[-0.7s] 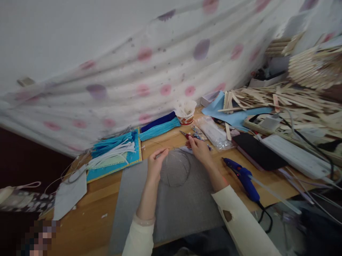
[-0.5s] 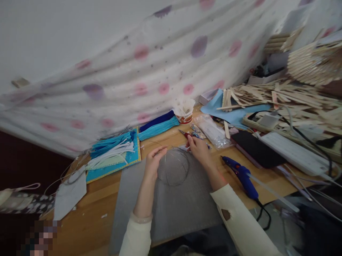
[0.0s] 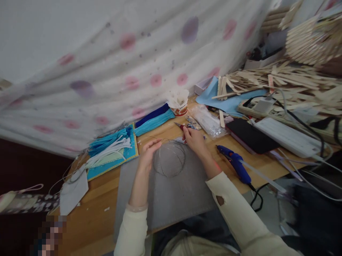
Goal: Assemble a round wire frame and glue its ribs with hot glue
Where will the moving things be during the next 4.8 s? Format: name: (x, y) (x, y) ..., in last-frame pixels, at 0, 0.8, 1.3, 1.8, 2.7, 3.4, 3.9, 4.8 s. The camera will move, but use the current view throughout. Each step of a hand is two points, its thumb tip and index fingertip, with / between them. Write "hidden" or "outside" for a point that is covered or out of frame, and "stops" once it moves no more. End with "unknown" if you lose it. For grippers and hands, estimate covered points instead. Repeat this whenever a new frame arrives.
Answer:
left hand: (162, 143)/(162, 140) (164, 144)/(160, 149) (164, 145)/(162, 148) (164, 146)/(161, 149) (162, 147)/(159, 151) (159, 149)/(156, 154) (158, 150)/(154, 156) (156, 152)/(151, 160)
right hand: (184, 128)/(182, 138) (183, 129)/(181, 139) (182, 130)/(181, 140) (182, 130)/(181, 140) (184, 135)/(184, 140) stops

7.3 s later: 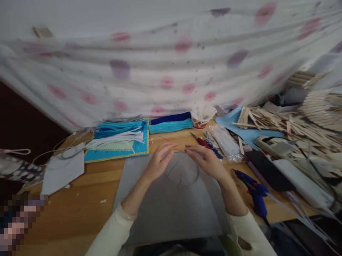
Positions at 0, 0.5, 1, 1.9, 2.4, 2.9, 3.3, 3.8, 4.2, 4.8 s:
left hand: (172, 152)/(177, 148) (158, 174)/(159, 170) (164, 172)/(165, 170) (162, 164)/(164, 166) (160, 167)/(163, 167) (168, 169)/(168, 166) (168, 168)/(169, 164) (171, 164)/(173, 162) (167, 164)/(166, 163) (167, 165)/(165, 168)
right hand: (188, 151)/(183, 150) (181, 152)/(182, 151) (182, 151)/(183, 150) (180, 150)/(179, 150) (181, 150)/(179, 150) (180, 150)/(179, 151) (181, 150)/(179, 151) stops

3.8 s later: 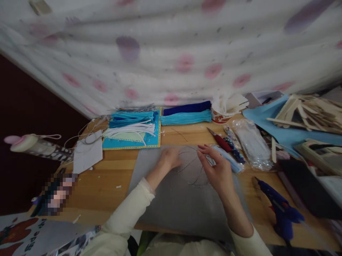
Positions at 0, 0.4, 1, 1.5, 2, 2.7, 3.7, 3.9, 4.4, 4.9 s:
left hand: (182, 162)/(184, 159) (177, 161)/(177, 159) (178, 162)/(176, 164) (176, 173)/(179, 170) (180, 171)/(183, 170) (181, 171)/(186, 172) (186, 168)/(191, 167) (185, 168)/(191, 167) (190, 168)/(192, 167) (193, 162)/(196, 164)
right hand: (198, 153)/(196, 153) (199, 153)/(197, 153) (197, 153)/(195, 153) (194, 154)/(193, 151) (200, 151)/(198, 147) (205, 161)/(202, 155) (206, 160)/(204, 154) (206, 160)/(203, 155) (207, 160)/(207, 156) (207, 160)/(208, 156)

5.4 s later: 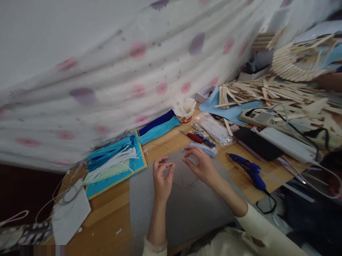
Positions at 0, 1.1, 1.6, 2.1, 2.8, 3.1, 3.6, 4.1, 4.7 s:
round wire frame with ribs: (182, 169) (182, 170) (181, 170) (181, 171) (179, 162) (179, 162) (180, 162) (183, 165) (183, 168)
right hand: (184, 158)/(185, 158) (211, 175)/(211, 176) unknown

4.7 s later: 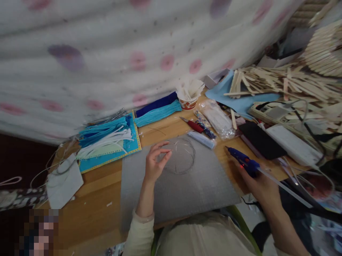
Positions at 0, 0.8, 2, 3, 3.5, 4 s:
blue hot glue gun: (247, 163) hidden (217, 143) (212, 139) (190, 121) (185, 121)

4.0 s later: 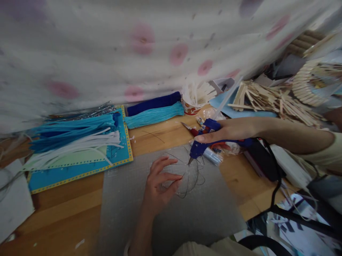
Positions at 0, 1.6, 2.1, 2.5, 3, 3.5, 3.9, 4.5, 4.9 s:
blue hot glue gun: (206, 138) (231, 150) (264, 183) (257, 182) stops
left hand: (179, 179)/(182, 179) (177, 179)/(178, 177) (164, 187)/(164, 181) (173, 187)/(170, 176) (175, 182)/(178, 178) (177, 180)/(181, 182) (176, 183)/(180, 185) (174, 184)/(179, 187) (172, 180)/(177, 182)
right hand: (194, 141)/(215, 150) (233, 163)/(237, 173) (260, 184)/(254, 188) unknown

